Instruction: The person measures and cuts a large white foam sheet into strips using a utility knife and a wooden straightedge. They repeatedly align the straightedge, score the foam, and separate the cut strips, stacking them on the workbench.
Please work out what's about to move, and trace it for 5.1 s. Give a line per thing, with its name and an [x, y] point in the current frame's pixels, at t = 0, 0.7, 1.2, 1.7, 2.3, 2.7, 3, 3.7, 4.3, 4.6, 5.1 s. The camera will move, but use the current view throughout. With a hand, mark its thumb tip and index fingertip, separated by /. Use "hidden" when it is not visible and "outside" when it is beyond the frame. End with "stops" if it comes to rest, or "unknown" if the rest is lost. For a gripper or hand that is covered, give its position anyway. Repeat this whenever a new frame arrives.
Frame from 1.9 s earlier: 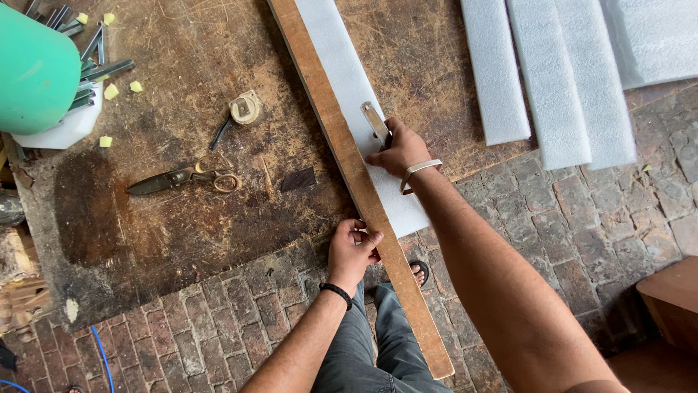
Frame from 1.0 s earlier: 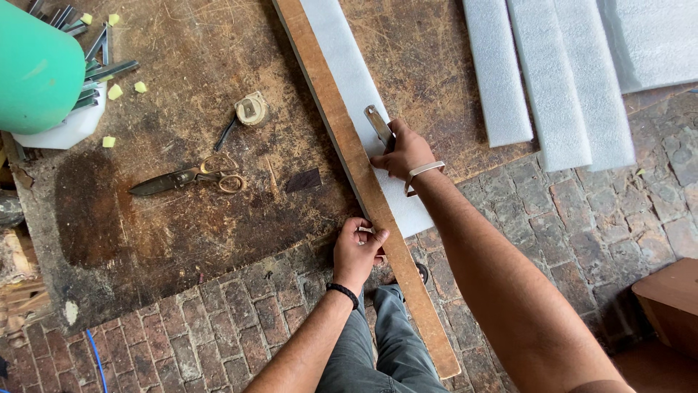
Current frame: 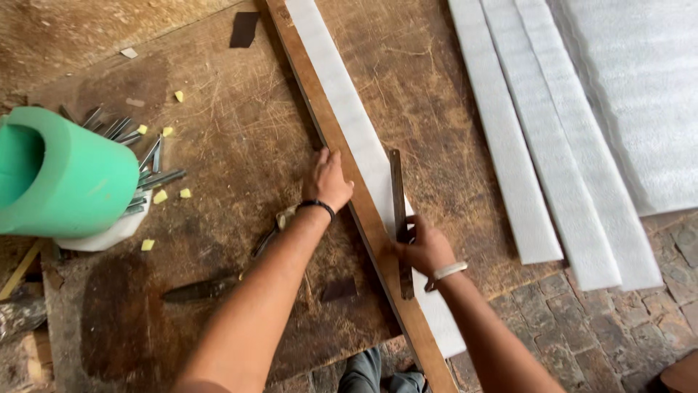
long wooden straightedge: [340, 158] [337, 146] [330, 136] [325, 129] [333, 132] [333, 138] [357, 159] [377, 208] [384, 224] [384, 223] [397, 236]
steel ruler blade: [401, 224] [357, 130] [301, 47] [300, 44] [320, 81] hidden hidden hidden hidden [454, 344] [470, 374]
left hand: [355, 182]/[338, 149] [349, 170]/[323, 106] [340, 172]/[323, 117] [337, 167]/[323, 126] [338, 164]/[323, 133] [341, 161]/[317, 101] [373, 190]/[353, 128] [395, 241]/[366, 174] [420, 316]/[402, 258] [422, 315]/[399, 250] [429, 321]/[408, 253]
right hand: [392, 245]/[406, 227] [387, 150]/[368, 157] [315, 82]/[324, 64] [311, 69]/[306, 50] [320, 102]/[318, 76] [371, 196]/[361, 165] [384, 203]/[385, 177] [439, 328]/[433, 298] [443, 351]/[443, 324] [465, 378]/[460, 353] outside/[481, 378]

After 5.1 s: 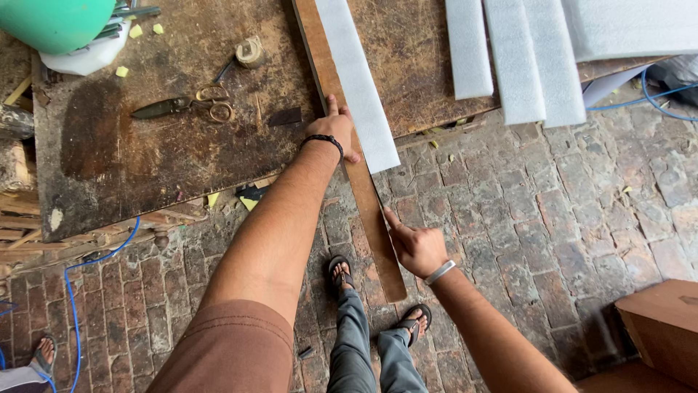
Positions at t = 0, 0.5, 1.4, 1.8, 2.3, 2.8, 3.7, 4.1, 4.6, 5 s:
long wooden straightedge: [325, 71] [322, 72] [314, 59] [299, 51] [290, 31] [298, 59] [178, 39] [184, 63] [164, 73] [159, 57]
steel ruler blade: [381, 207] [386, 227] [385, 153] [356, 119] [505, 23] [513, 32] [302, 92] [313, 86] [312, 96] [614, 4]
white foam strip: [347, 49] [347, 49] [347, 49] [322, 11] outside outside outside stops
white foam strip: hidden hidden hidden hidden hidden [295, 6] [271, 4] [291, 9] [291, 7] outside
left hand: [353, 165]/[341, 101] [355, 164]/[341, 101] [351, 171]/[337, 109] [339, 174]/[329, 116] [342, 184]/[325, 124] [356, 188]/[302, 160] [195, 203]/[184, 194] [197, 210]/[180, 200] [195, 193]/[165, 174] [344, 133]/[347, 113]
right hand: [396, 237]/[388, 210] [401, 255]/[394, 228] [399, 218]/[405, 204] [362, 156]/[365, 154] [492, 94]/[495, 91] [515, 96]/[519, 93] [300, 133]/[322, 132] [312, 135]/[334, 137] [318, 146]/[345, 129] [510, 118]/[521, 107]

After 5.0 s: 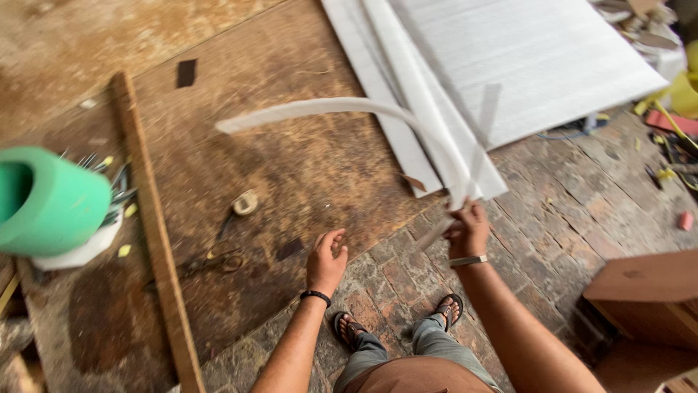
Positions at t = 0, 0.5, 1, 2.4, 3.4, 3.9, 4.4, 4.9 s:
steel ruler blade: [483, 142] hidden hidden [641, 77] [582, 95] [395, 172] [437, 118] [466, 82]
white foam strip: [420, 87] [420, 87] [420, 87] [420, 87] [420, 87] [420, 87] [420, 87] [475, 43]
white foam strip: [376, 107] [684, 122] outside [615, 138] stops
white foam strip: [376, 87] [376, 87] [376, 87] [376, 87] hidden hidden [416, 66] [433, 58]
white foam strip: [373, 55] [373, 55] [373, 55] [373, 55] [373, 55] [373, 55] [373, 55] [421, 27]
white foam strip: [478, 164] [478, 164] [478, 164] [478, 164] [478, 164] [478, 164] [478, 164] [549, 71]
large white foam sheet: [513, 49] [513, 49] [513, 49] [544, 28] [440, 91] [347, 113] [305, 149] [314, 133]
left hand: [343, 249]/[340, 234] [474, 224]/[477, 213] [528, 192]/[531, 183] [491, 168]/[442, 162] [494, 185]/[474, 186] [403, 233]/[405, 233] [349, 272]/[351, 279] [363, 253]/[362, 261]
right hand: [455, 212]/[457, 202] [686, 244]/[665, 231] outside [599, 106]/[591, 100] [539, 161]/[528, 160] [422, 208]/[412, 220] [453, 137]/[442, 136] [484, 122]/[470, 118]

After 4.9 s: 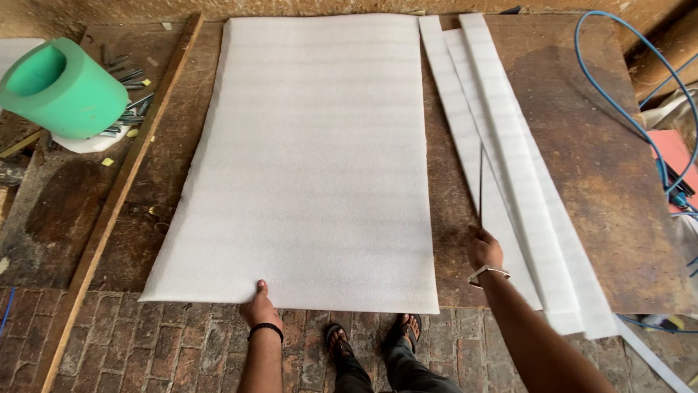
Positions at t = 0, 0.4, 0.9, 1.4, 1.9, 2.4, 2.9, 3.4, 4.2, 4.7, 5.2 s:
steel ruler blade: [481, 191] [448, 191] [454, 170] [437, 205] [338, 176] [322, 181] [322, 181] [322, 181] [323, 190] [346, 212] [345, 189]
white foam strip: [515, 158] [499, 138] stops
white foam strip: [569, 240] [606, 289] stops
large white foam sheet: [311, 153] [324, 163] [345, 162] [336, 157] [320, 150] [307, 147] stops
tape measure: [206, 184] [206, 184] [206, 184] [184, 173] [171, 170] [171, 170] [171, 170] [171, 170] [181, 175] [219, 159] [296, 208]
left hand: [261, 281]/[261, 285] [283, 277]/[282, 282] [220, 243]/[224, 245] [211, 189]/[198, 174] [204, 191]/[202, 178] [277, 223]/[263, 184] [277, 223]/[266, 189] [271, 224]/[269, 207] [196, 190]/[185, 178] [222, 164]/[233, 160] [311, 215]/[321, 216]
right hand: [475, 242]/[467, 229] [441, 231]/[433, 229] [457, 229]/[442, 216] [439, 239]/[431, 230] [340, 216]/[352, 202] [330, 221]/[338, 211] [338, 190]/[344, 179] [335, 208]/[341, 197] [330, 226]/[347, 217] [335, 251]/[334, 251] [320, 226]/[318, 233]

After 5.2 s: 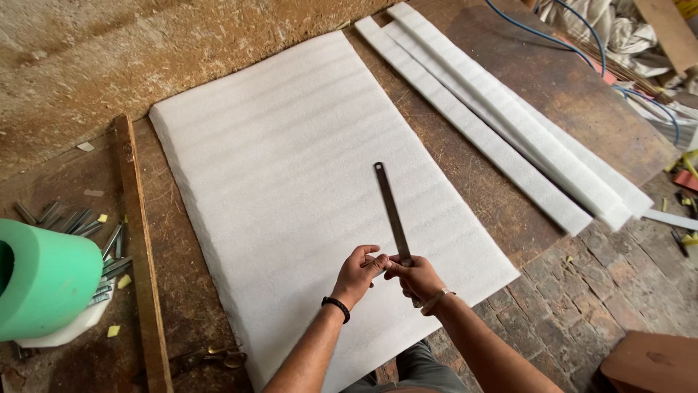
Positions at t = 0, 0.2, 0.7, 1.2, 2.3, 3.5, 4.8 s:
steel ruler blade: [393, 215] [402, 217] [477, 174] [461, 166] [464, 217] [468, 260] [448, 241]
tape measure: [373, 262] [391, 264] [372, 249] [372, 250] [380, 221] [390, 222] [362, 149]
left hand: [385, 258]/[378, 253] [413, 276]/[392, 255] [377, 255]/[366, 251] [374, 252]/[369, 251] [387, 226]/[383, 220] [392, 226]/[390, 228] [360, 154]/[362, 156]
right hand: [388, 263]/[387, 270] [402, 266]/[405, 267] [464, 211]/[464, 216] [451, 202]/[456, 201] [455, 217]/[455, 212] [450, 239]/[442, 223] [434, 233]/[430, 217]

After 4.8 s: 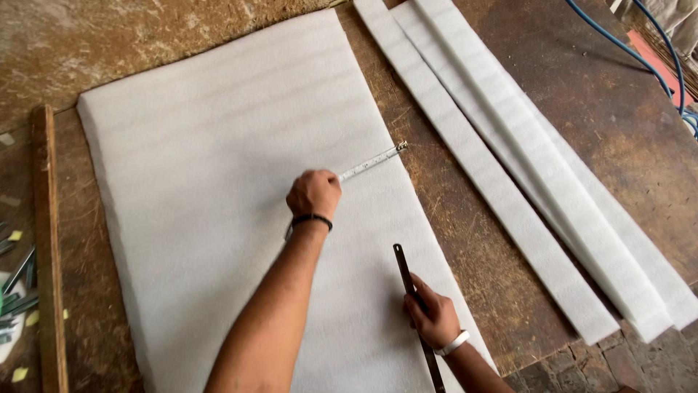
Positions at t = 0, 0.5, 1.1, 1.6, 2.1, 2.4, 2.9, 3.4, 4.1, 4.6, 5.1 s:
steel ruler blade: [419, 319] [415, 300] [394, 222] [390, 221] [389, 221] [388, 221] [384, 219] [384, 219] [435, 292] [447, 364] [441, 360]
tape measure: [329, 181] [320, 155] [316, 167] [317, 168] [319, 168] [318, 168] [313, 164] [313, 165] [318, 167] [335, 281] [333, 281]
left hand: [331, 179]/[333, 181] [323, 156]/[321, 158] [323, 169]/[321, 166] [325, 169]/[321, 167] [326, 169]/[322, 166] [326, 169]/[322, 166] [323, 170]/[321, 166] [323, 170]/[320, 167] [323, 171]/[322, 171] [341, 281]/[341, 277] [343, 283]/[341, 280]
right hand: [406, 298]/[407, 272] [406, 293]/[410, 266] [381, 188]/[376, 162] [379, 189]/[374, 163] [380, 189]/[375, 164] [379, 189]/[375, 163] [380, 191]/[376, 165] [380, 192]/[374, 167] [419, 260]/[423, 225] [427, 324]/[420, 292] [434, 329]/[423, 297]

